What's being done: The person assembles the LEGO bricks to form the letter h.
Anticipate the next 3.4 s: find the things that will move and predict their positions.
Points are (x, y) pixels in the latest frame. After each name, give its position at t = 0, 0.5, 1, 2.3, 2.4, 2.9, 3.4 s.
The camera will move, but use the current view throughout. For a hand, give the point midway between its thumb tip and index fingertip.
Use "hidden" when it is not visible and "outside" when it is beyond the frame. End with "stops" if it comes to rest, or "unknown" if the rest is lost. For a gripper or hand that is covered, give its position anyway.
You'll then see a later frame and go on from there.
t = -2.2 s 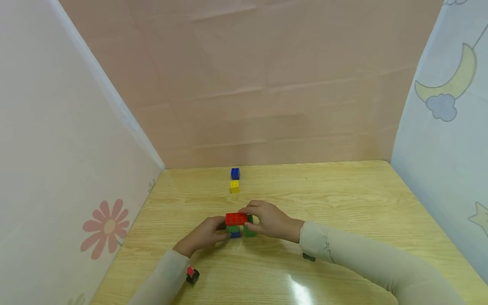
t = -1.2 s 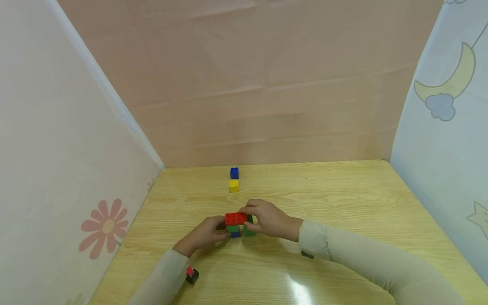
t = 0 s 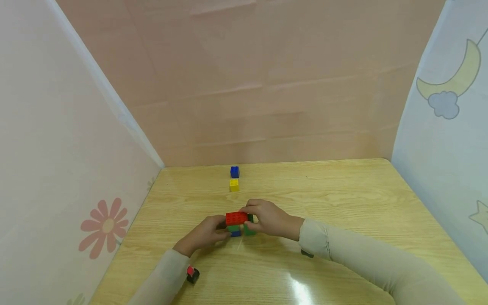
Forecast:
right hand: (245, 222) (245, 221) (245, 221) (245, 221) (246, 221) (247, 220) (244, 208)

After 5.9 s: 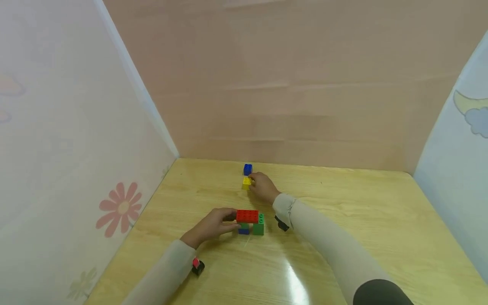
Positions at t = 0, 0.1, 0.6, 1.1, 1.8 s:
yellow square LEGO brick: (246, 183) (247, 184) (249, 183) (247, 185) (241, 192)
right hand: (252, 183) (253, 183) (255, 182) (252, 186) (245, 193)

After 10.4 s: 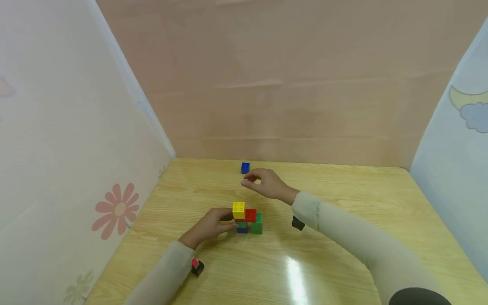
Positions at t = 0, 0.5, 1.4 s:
right hand: (246, 183) (252, 175) (254, 170)

